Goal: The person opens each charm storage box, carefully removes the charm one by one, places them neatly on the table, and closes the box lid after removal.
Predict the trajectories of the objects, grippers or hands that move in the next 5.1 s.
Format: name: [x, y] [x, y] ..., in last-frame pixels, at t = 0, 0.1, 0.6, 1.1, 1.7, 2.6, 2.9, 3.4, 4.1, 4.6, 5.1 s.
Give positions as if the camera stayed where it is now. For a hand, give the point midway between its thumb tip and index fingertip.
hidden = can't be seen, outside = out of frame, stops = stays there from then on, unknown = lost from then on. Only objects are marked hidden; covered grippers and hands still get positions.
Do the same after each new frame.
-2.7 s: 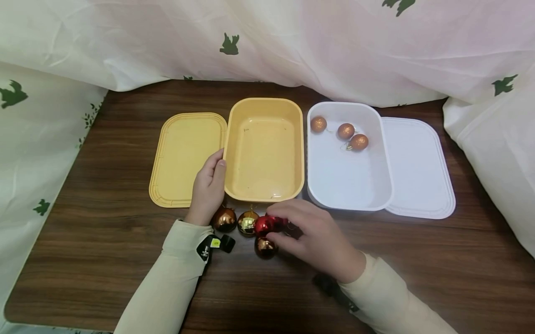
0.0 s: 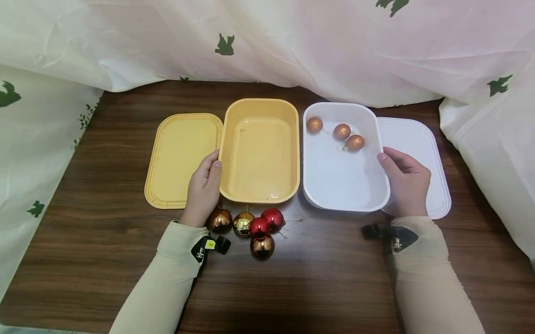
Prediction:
left hand: [223, 153] [223, 153] [221, 151] [230, 138] [257, 133] [276, 127] [292, 125] [317, 117] [352, 118] [369, 114] [368, 110]

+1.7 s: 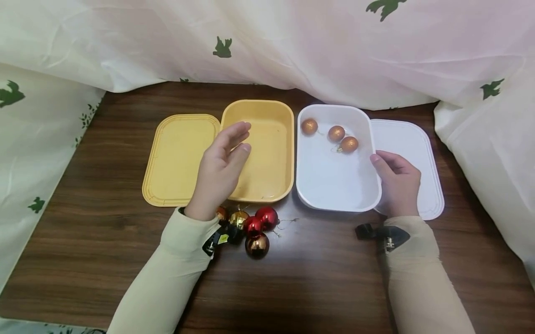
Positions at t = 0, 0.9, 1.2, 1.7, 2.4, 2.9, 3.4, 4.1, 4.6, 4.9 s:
copper glitter bauble: [349, 145] [349, 145] [349, 145] [349, 145] [349, 145] [349, 145] [349, 145] [351, 149] [353, 152] [351, 158]
left hand: [251, 133] [269, 127] [284, 125] [309, 118] [343, 119] [361, 115] [361, 112] [364, 129] [362, 144] [363, 153]

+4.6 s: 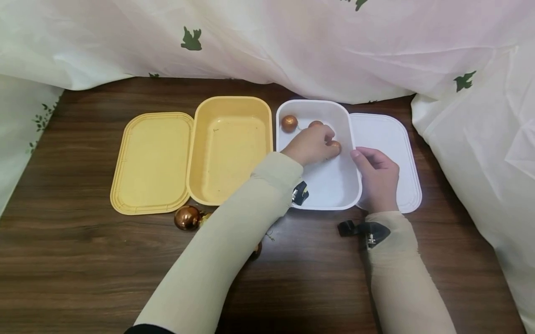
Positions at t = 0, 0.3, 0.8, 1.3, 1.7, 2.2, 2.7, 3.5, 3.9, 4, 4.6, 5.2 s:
copper glitter bauble: [334, 148] [332, 155] [337, 148] [341, 139] [342, 145] [350, 163] [343, 178] [344, 216] [336, 230] [333, 232] [311, 234] [298, 229]
left hand: [342, 140] [343, 149] [347, 142] [353, 132] [355, 140] [363, 161] [355, 174] [355, 211] [347, 229] [345, 231] [319, 240] [307, 234]

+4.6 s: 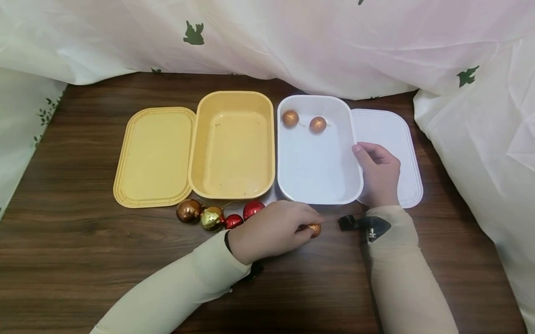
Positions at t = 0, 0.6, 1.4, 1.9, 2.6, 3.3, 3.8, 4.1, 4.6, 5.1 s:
copper glitter bauble: [312, 228] [300, 224] [296, 220] stops
left hand: [320, 234] [308, 228] [300, 224] [298, 225] [315, 206] [320, 193] [335, 158] [332, 143] [334, 127] [335, 117]

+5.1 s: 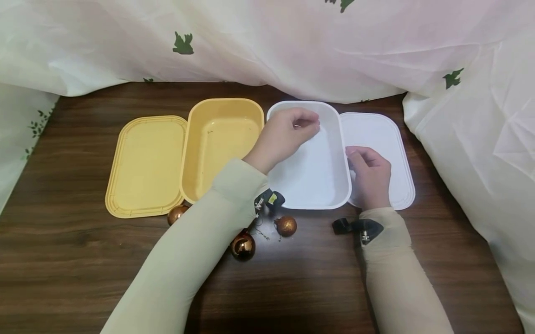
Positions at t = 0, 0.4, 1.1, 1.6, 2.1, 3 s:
copper glitter bauble: [308, 130] [308, 130] [308, 130] [313, 133] [316, 135] [324, 142]
left hand: [324, 121] [318, 114] [317, 112] [320, 121] [322, 128] [326, 141]

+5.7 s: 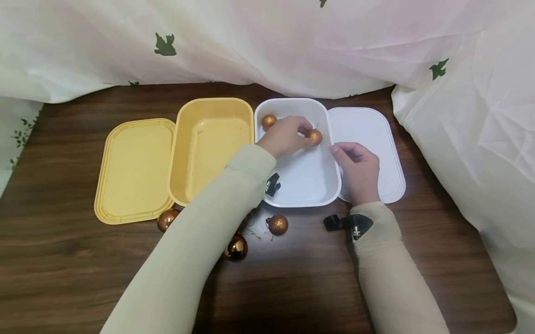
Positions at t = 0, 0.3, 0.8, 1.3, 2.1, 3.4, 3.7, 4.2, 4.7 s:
copper glitter bauble: [313, 137] [312, 137] [323, 132] [323, 148] [305, 192] [273, 247] [271, 245] [270, 240] [275, 238]
left hand: [319, 135] [317, 135] [328, 130] [327, 147] [307, 195] [277, 253] [274, 250] [274, 242] [275, 238]

